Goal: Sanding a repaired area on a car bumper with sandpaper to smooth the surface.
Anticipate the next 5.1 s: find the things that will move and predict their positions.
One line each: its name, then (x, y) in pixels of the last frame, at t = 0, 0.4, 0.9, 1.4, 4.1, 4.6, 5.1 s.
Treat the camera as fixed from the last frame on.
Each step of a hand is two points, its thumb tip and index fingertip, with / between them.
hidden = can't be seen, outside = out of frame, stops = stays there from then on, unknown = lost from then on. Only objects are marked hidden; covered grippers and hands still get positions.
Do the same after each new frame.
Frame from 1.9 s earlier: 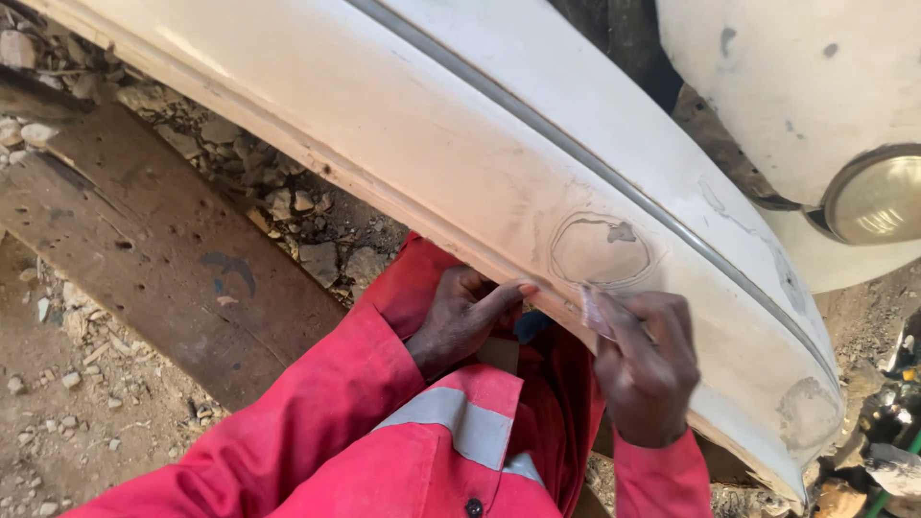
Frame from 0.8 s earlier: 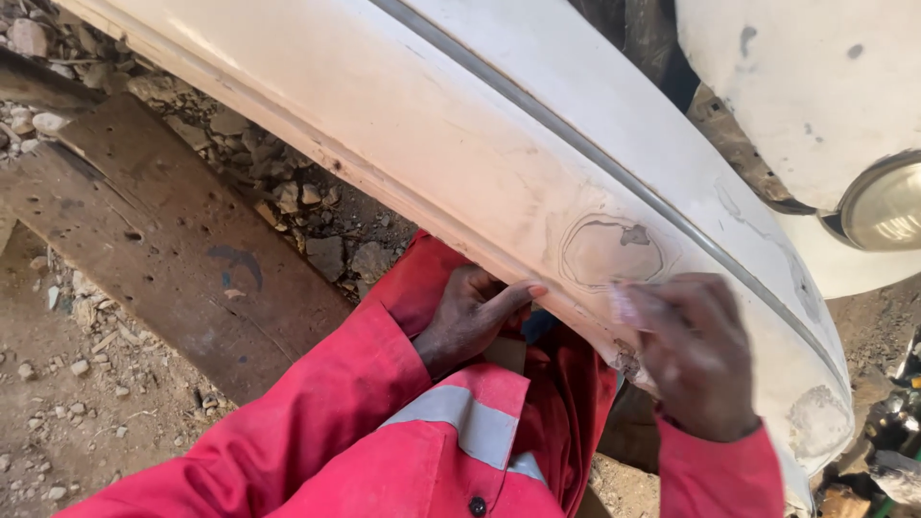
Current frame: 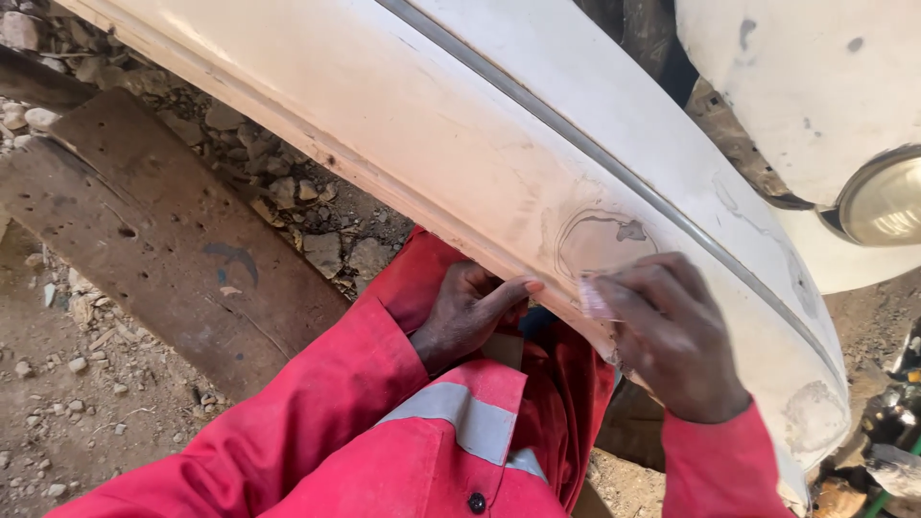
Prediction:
maroon sandpaper piece: (593, 298) (648, 299) (642, 299) (640, 302) hidden hidden (686, 378)
left hand: (533, 282)/(518, 310) (533, 282)/(518, 311) (532, 283)/(516, 313) (530, 283)/(511, 314) (569, 317)/(565, 312) (570, 318)/(572, 322) (573, 315)/(574, 335)
right hand: (602, 285)/(590, 275) (656, 284)/(642, 278) (653, 294)/(638, 281) (640, 303)/(641, 284) unknown

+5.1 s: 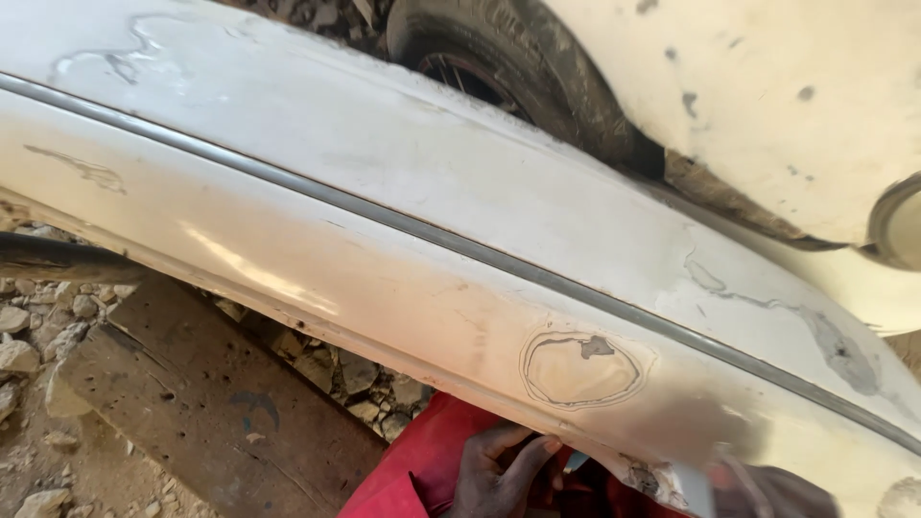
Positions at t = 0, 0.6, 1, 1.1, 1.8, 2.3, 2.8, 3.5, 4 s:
maroon sandpaper piece: (730, 482) (807, 401) (676, 360) (696, 358) (609, 377) (595, 337) (606, 344) stops
white car bumper: (439, 266) (430, 258) (427, 259) (426, 258) (431, 256) (429, 247) (436, 256) (455, 271) (457, 270)
left hand: (559, 436)/(565, 458) (549, 451)/(547, 478) (548, 455)/(532, 497) (548, 455)/(529, 498) (548, 453)/(530, 488) (551, 450)/(531, 479) (511, 441)/(541, 435) (493, 499)/(493, 451) (515, 434)/(528, 443)
right hand: (707, 489)/(696, 457) (808, 426)/(821, 414) (707, 388)/(705, 353) (700, 394)/(691, 363) (584, 423)/(620, 392) (571, 388)/(607, 357) outside outside outside

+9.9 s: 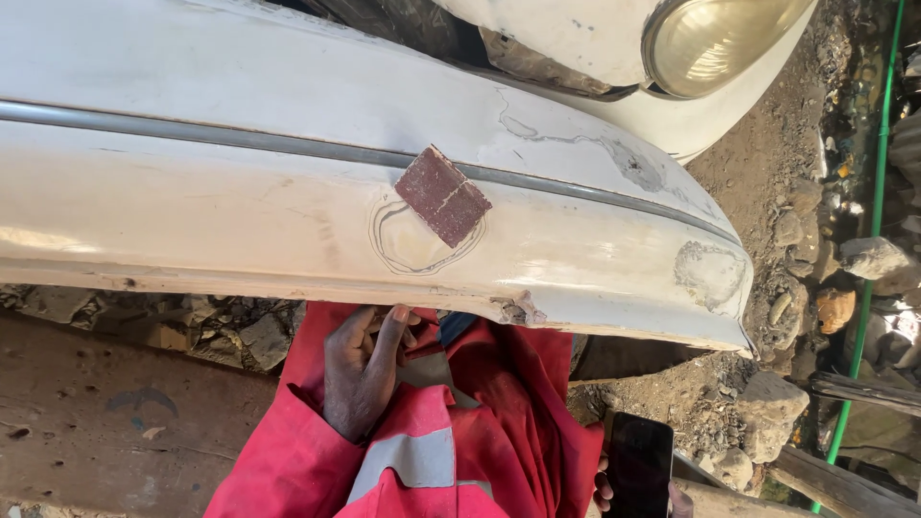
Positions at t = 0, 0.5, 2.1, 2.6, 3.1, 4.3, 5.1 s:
black smartphone: hidden (631, 470) hidden hidden (584, 447) (584, 438) (611, 453)

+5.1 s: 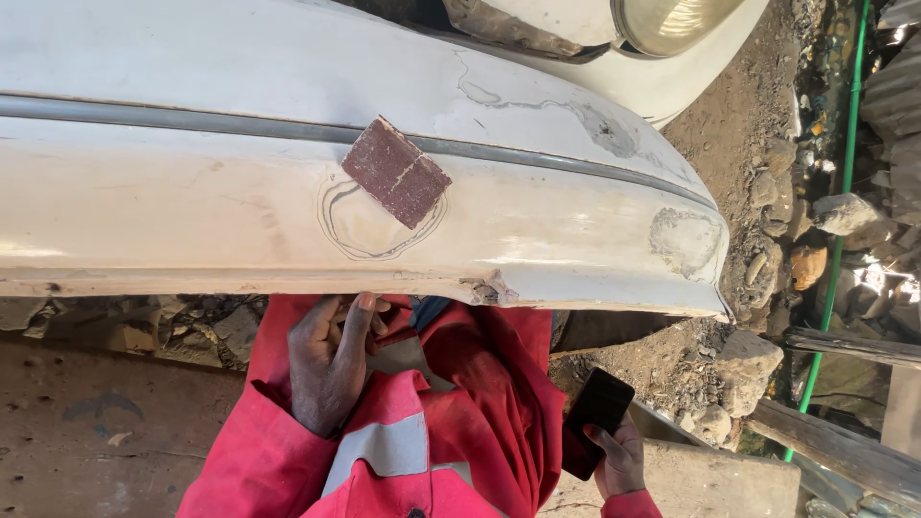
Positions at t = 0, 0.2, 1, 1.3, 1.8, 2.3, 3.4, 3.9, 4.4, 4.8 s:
white car bumper: (252, 152) (254, 153) (256, 153) (257, 154) (256, 152) (254, 153) (249, 154) (236, 155) (233, 154) (251, 155)
black smartphone: (594, 422) (590, 421) (589, 423) (587, 423) (586, 425) (586, 426) (571, 433) (572, 428) stops
right hand: (586, 428)/(599, 397) (582, 427)/(595, 394) (573, 428)/(589, 395) (566, 427)/(587, 398) (578, 420)/(589, 401) (579, 418)/(589, 401) (564, 426)/(561, 408) (582, 452)/(590, 412) unknown

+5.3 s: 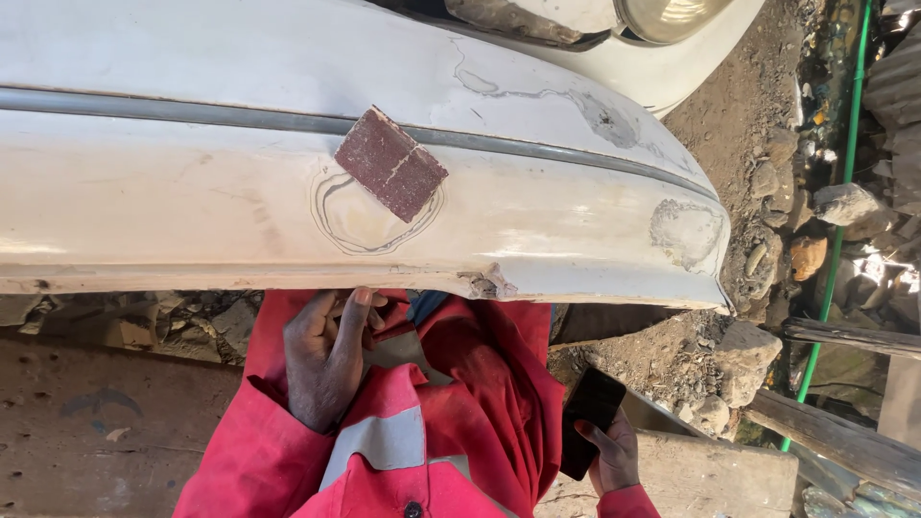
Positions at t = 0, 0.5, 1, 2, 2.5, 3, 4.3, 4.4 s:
black smartphone: (590, 420) (590, 418) (591, 419) (577, 423) (571, 428) (577, 427) (589, 423) (589, 423)
right hand: (577, 425)/(590, 393) (572, 421)/(592, 390) (577, 418)/(591, 391) (580, 412)/(578, 392) (584, 413)/(568, 400) (580, 422)/(579, 399) (579, 420)/(592, 398) (580, 419)/(592, 397)

